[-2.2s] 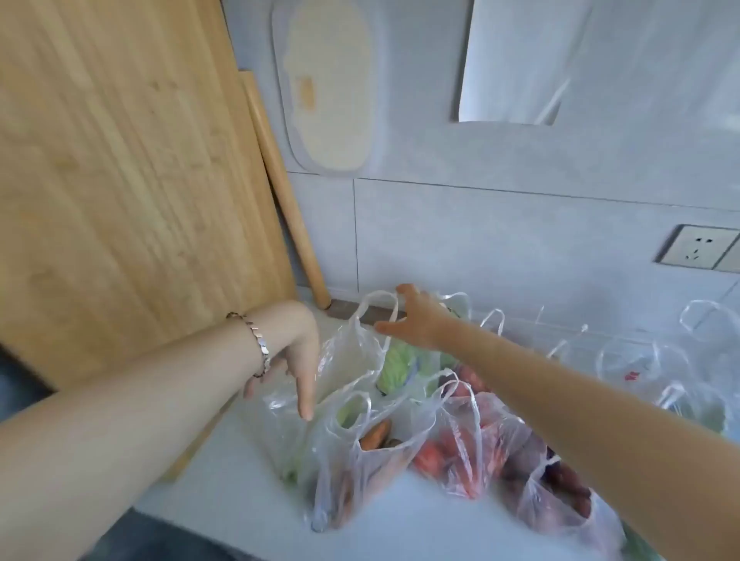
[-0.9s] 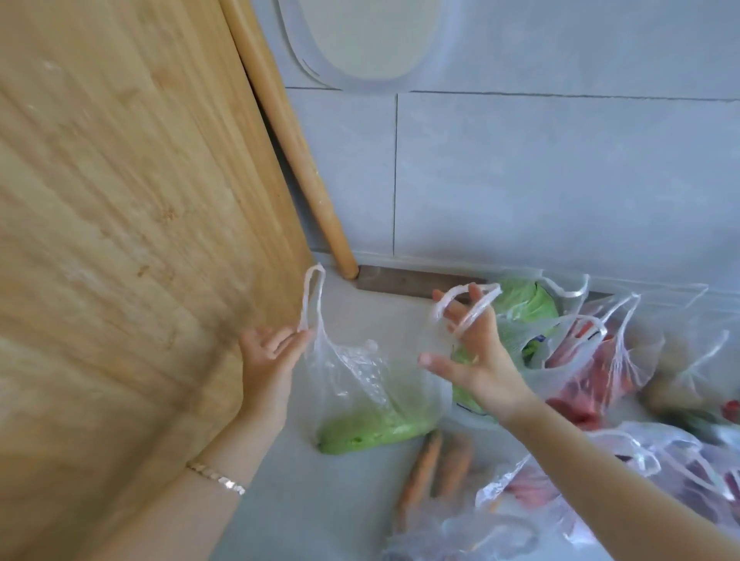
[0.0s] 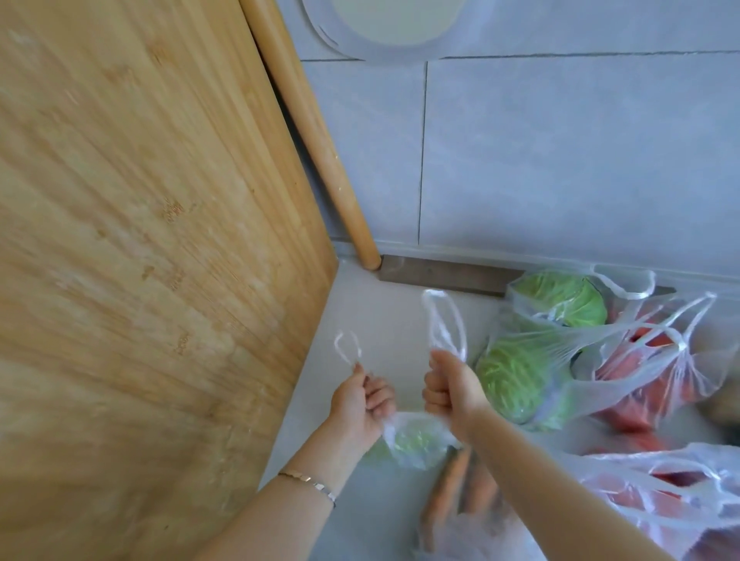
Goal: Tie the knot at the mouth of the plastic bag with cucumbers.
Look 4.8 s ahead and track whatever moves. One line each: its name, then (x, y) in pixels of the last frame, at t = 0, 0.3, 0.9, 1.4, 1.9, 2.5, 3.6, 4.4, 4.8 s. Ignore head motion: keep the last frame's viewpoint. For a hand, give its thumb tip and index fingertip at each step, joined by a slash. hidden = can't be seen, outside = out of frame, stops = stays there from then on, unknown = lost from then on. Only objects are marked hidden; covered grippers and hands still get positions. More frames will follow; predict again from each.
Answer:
clear plastic bag with cucumber: (410, 440) (410, 445) (414, 454) (416, 454) (415, 456) (401, 441) (405, 445) (406, 435) (392, 434)
left hand: (361, 363)/(366, 377) (385, 364)/(401, 380) (402, 370)/(414, 383) (391, 393)/(411, 391) (397, 389)/(411, 412) (349, 389)/(355, 390) (393, 408)/(401, 403) (377, 416)/(385, 423) (315, 359)/(319, 378)
right hand: (431, 353)/(447, 370) (412, 387)/(400, 397) (422, 383)/(407, 387) (407, 409)/(409, 419) (411, 415)/(406, 407) (469, 392)/(469, 420) (413, 391)/(400, 381) (402, 378)/(400, 392) (428, 378)/(423, 393)

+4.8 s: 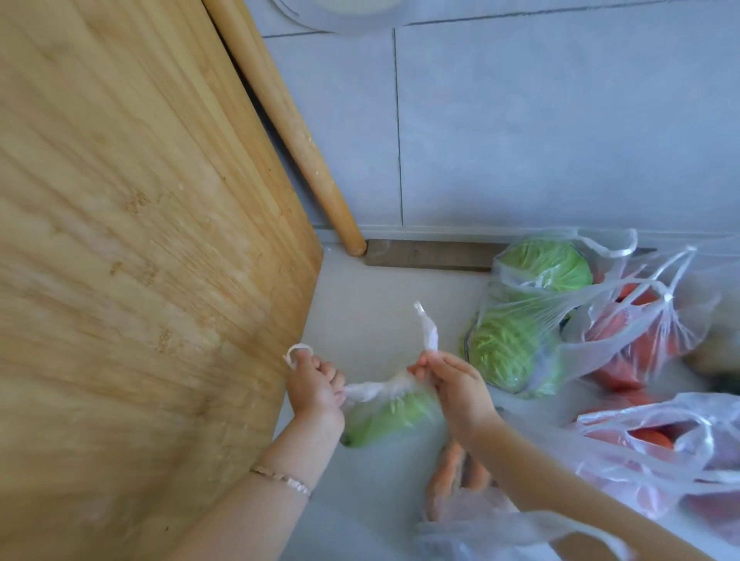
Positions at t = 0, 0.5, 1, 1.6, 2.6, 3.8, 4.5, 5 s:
clear plastic bag with cucumber: (390, 414) (374, 438) (401, 424) (398, 440) (407, 441) (440, 413) (364, 435) (379, 440)
clear plastic bag with carrots: (465, 503) (465, 503) (465, 503) (465, 503) (465, 503) (465, 503) (465, 503) (470, 525)
left hand: (306, 347)/(311, 366) (401, 301)/(409, 322) (414, 376)/(405, 389) (413, 389)/(419, 404) (406, 384)/(413, 397) (432, 425)/(423, 418) (319, 374)/(323, 375) (561, 507)/(564, 487)
right hand: (422, 356)/(417, 370) (379, 400)/(400, 413) (399, 376)/(389, 399) (404, 376)/(406, 379) (422, 400)/(408, 394) (463, 381)/(455, 381) (513, 412)/(502, 406) (594, 495)/(596, 427)

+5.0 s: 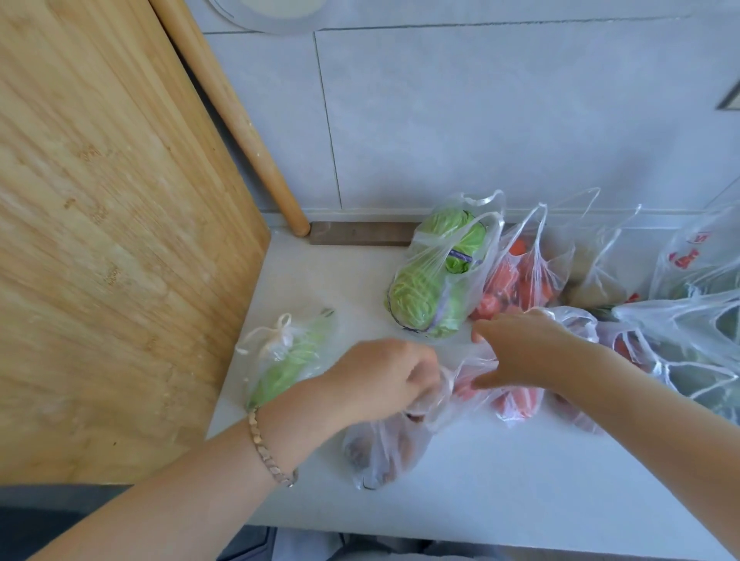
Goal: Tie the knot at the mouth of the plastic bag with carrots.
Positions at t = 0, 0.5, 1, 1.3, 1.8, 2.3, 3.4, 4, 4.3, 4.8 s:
clear plastic bag with carrots: (391, 440) (386, 383) (400, 381) (389, 385) (386, 383) (384, 387) (392, 408) (391, 419) stops
left hand: (431, 373)/(437, 365) (314, 277)/(329, 298) (379, 299)/(399, 277) (376, 324)/(349, 301) (345, 394)/(359, 346) (371, 359)/(361, 311) (362, 338)/(365, 345) (393, 341)/(379, 361) (394, 341)/(399, 365) (400, 349)/(399, 356)
right hand: (464, 375)/(471, 333) (437, 268)/(456, 310) (425, 326)/(418, 276) (414, 324)/(441, 306) (417, 427)/(418, 389) (370, 378)/(396, 361) (425, 322)/(429, 347) (390, 355)/(383, 362) (387, 357)/(380, 359) (397, 361)/(396, 350)

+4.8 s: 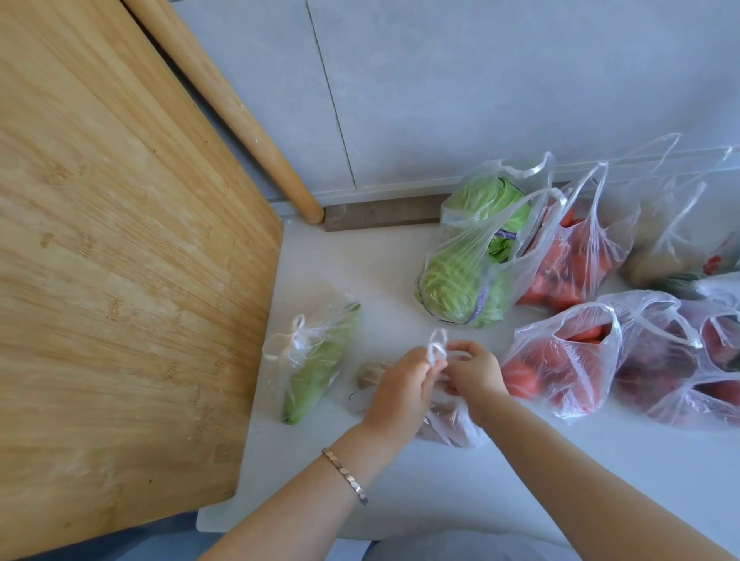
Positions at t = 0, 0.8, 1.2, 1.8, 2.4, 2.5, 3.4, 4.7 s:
clear plastic bag with carrots: (434, 414) (429, 407) (431, 409) (419, 382) (433, 372) (434, 376) (434, 403) (420, 406)
left hand: (441, 357)/(439, 360) (412, 333)/(423, 352) (388, 345)/(397, 364) (411, 394)/(407, 386) (385, 320)/(396, 334) (373, 339)/(378, 352) (425, 338)/(437, 356) (423, 368)/(424, 377)
right hand: (437, 363)/(434, 351) (435, 361)/(424, 362) (469, 360)/(445, 385) (432, 399)/(440, 387) (480, 328)/(479, 354) (490, 347)/(495, 374) (430, 371)/(424, 387) (422, 357)/(436, 348)

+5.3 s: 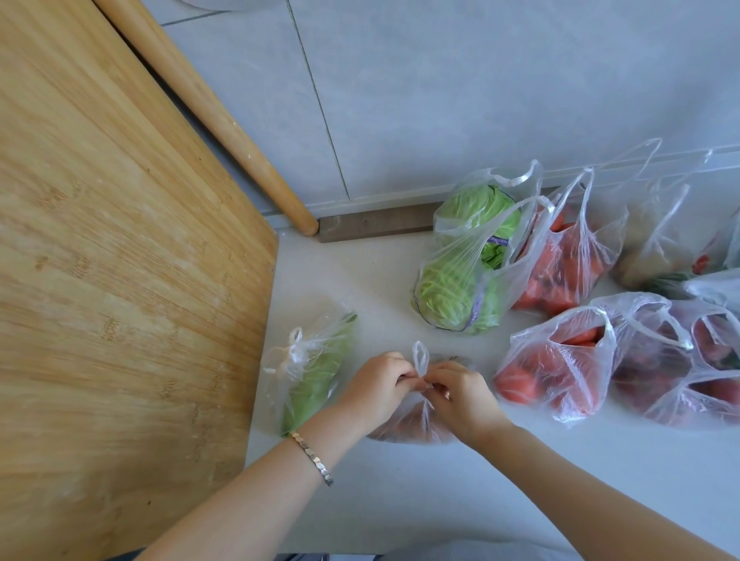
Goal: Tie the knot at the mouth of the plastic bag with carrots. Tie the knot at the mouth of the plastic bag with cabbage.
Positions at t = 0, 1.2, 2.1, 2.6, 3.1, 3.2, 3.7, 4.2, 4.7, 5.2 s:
clear plastic bag with carrots: (416, 414) (420, 423) (391, 436) (373, 409) stops
clear plastic bag with cabbages: (468, 257) (468, 257) (468, 257) (468, 257) (473, 257) (456, 256) (428, 293) (444, 334) stops
left hand: (426, 374)/(418, 382) (408, 380)/(416, 391) (392, 394)/(381, 398) (454, 272)/(430, 224) (472, 177)/(460, 208) (419, 180)/(416, 217) (352, 195)/(356, 225) (442, 283)/(450, 232) (418, 268)/(403, 289) (444, 278)/(416, 302)
right hand: (423, 384)/(417, 386) (442, 414)/(444, 422) (475, 372)/(455, 373) (512, 244)/(489, 246) (518, 196)/(506, 171) (499, 187)/(517, 214) (496, 192)/(528, 214) (428, 272)/(419, 273) (451, 273)/(473, 281) (447, 260)/(470, 264)

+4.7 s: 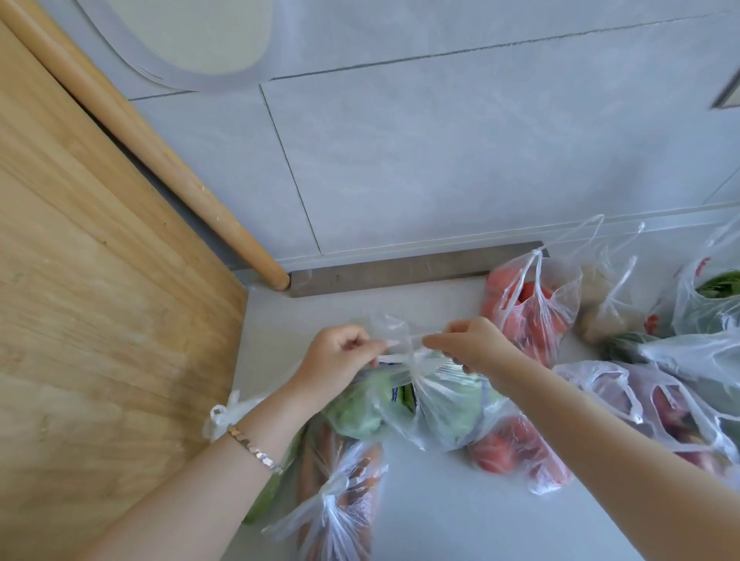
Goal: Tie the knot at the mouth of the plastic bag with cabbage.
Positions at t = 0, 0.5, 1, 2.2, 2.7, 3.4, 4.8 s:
clear plastic bag with cabbages: (414, 396) (416, 397) (402, 383) (411, 383) (409, 387) stops
left hand: (388, 341)/(373, 364) (414, 351)/(386, 376) (369, 410)/(357, 422) (421, 341)/(404, 297) (409, 338)/(395, 299) (362, 330)/(375, 324) (400, 344)/(395, 349)
right hand: (420, 345)/(442, 356) (417, 328)/(439, 334) (399, 328)/(419, 331) (426, 324)/(425, 314) (399, 352)/(385, 349) (401, 340)/(394, 341) (411, 336)/(406, 349)

